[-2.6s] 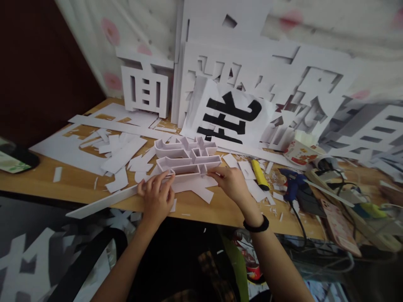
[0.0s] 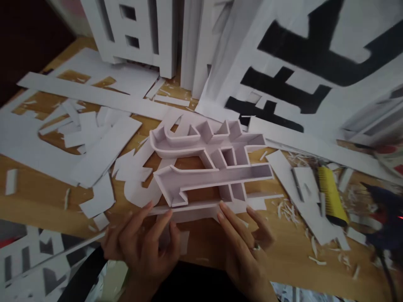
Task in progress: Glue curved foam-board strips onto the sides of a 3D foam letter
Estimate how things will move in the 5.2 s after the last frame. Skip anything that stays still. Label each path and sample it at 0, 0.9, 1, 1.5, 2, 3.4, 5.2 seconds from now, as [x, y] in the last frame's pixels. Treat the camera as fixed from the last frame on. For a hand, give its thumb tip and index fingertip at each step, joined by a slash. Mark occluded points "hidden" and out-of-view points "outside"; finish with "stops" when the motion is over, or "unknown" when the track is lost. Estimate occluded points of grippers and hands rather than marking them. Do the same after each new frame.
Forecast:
long white foam-board strip: [154, 212] [159, 213] [160, 211] [162, 212] [162, 213] [151, 208] [168, 198]
blue hot glue gun: [385, 214] [385, 214] [385, 214] [385, 214] [385, 214] [385, 214] outside
left hand: [166, 220]/[167, 212] [168, 223]/[166, 220] [167, 220]/[163, 214] [162, 214]/[164, 211] [164, 214]/[166, 210] [164, 223]/[160, 210] [186, 267]/[198, 259]
right hand: [236, 235]/[220, 216] [226, 224]/[214, 216] [226, 225]/[213, 215] [224, 228]/[211, 217] [224, 225]/[212, 222] [214, 228]/[205, 224] outside

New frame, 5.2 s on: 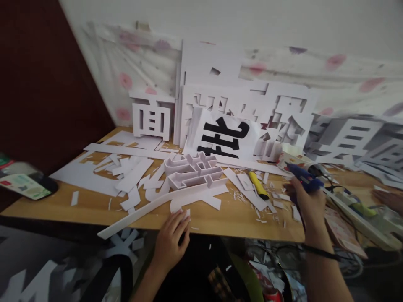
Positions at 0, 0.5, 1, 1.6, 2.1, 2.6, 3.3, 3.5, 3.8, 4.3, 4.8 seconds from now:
blue hot glue gun: [305, 178] [211, 199] [190, 201] [187, 223] [187, 228] [188, 230] [185, 228] [198, 215] [203, 206] [209, 203] [187, 202]
left hand: [185, 227]/[191, 217] [179, 237]/[190, 229] [176, 240]/[184, 232] [164, 229]/[170, 225] [165, 231]/[170, 234] [165, 234]/[169, 238] [158, 242]/[164, 248] [152, 246]/[157, 254] [132, 236]/[135, 253] [133, 234]/[141, 226] [163, 231]/[169, 221]
right hand: [291, 177]/[290, 181] [206, 196]/[211, 211] [185, 194]/[191, 209] [181, 223]/[184, 229] [176, 229]/[180, 235] [178, 228]/[180, 233] [177, 228]/[183, 232] [188, 216]/[192, 220] [194, 205]/[198, 213] [197, 207]/[201, 210] [179, 201]/[190, 212]

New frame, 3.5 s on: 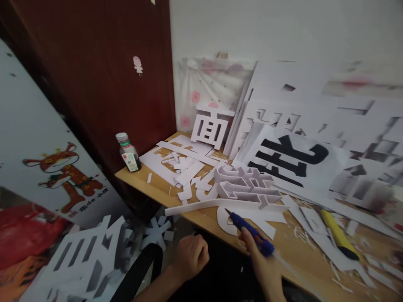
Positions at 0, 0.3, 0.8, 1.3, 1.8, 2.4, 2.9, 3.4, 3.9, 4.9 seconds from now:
blue hot glue gun: [251, 234] [258, 227] [269, 226] [241, 215] [237, 212] [236, 212] [236, 214] [235, 213] [234, 216] hidden
left hand: [203, 242]/[204, 252] [186, 225]/[184, 241] [187, 224]/[192, 220] [211, 234]/[217, 226] [211, 231]/[219, 226] [210, 231]/[218, 227] [210, 231]/[218, 228] [209, 234]/[215, 234] [209, 233]/[215, 234] unknown
right hand: [240, 229]/[240, 237] [248, 222]/[248, 232] [253, 224]/[254, 231] [233, 211]/[240, 227] [227, 206]/[233, 215] [225, 206]/[233, 216] [225, 209]/[231, 213] [224, 208]/[231, 217] [225, 211]/[232, 220] unknown

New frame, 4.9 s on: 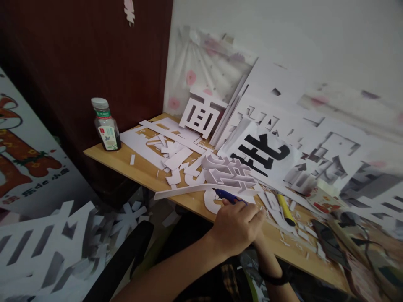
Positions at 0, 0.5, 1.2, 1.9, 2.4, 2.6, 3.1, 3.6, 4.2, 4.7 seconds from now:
blue hot glue gun: hidden hidden [230, 199] [222, 194] [223, 199] [222, 200] [223, 200] [225, 205] [226, 207] [227, 209]

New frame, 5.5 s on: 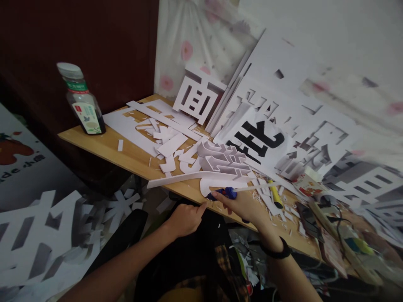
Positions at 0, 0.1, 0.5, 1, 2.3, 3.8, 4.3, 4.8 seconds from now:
blue hot glue gun: [225, 194] [227, 193] [290, 196] [298, 204] stops
left hand: [197, 215]/[206, 202] [198, 216]/[206, 204] [205, 223]/[206, 228] [204, 216]/[206, 220] [199, 176]/[187, 179] [201, 178]/[197, 184] [204, 181]/[203, 184] [203, 183]/[203, 185]
right hand: [213, 192]/[223, 207] [217, 193]/[228, 207] [281, 193]/[282, 203] [293, 200]/[295, 207] [209, 199]/[209, 196] [233, 176]/[229, 175] stops

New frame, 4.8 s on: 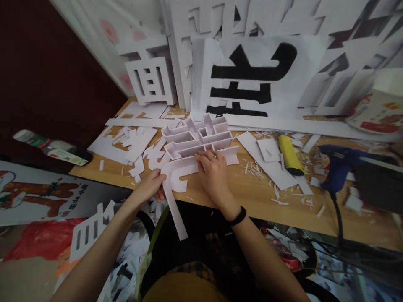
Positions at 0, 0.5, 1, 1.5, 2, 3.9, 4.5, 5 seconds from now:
long white foam-board strip: [165, 171] [165, 170] [165, 169] [168, 172] [181, 177] [176, 174] stops
left hand: [165, 177]/[166, 178] [166, 174]/[169, 177] [167, 171]/[166, 168] [164, 176]/[166, 181] [178, 193]/[176, 182] unknown
right hand: [200, 160]/[192, 158] [203, 163]/[192, 157] [199, 161]/[193, 157] [196, 159]/[192, 157] [196, 162]/[195, 158] [182, 165]/[176, 159] [185, 167]/[176, 165] [180, 164]/[173, 161]

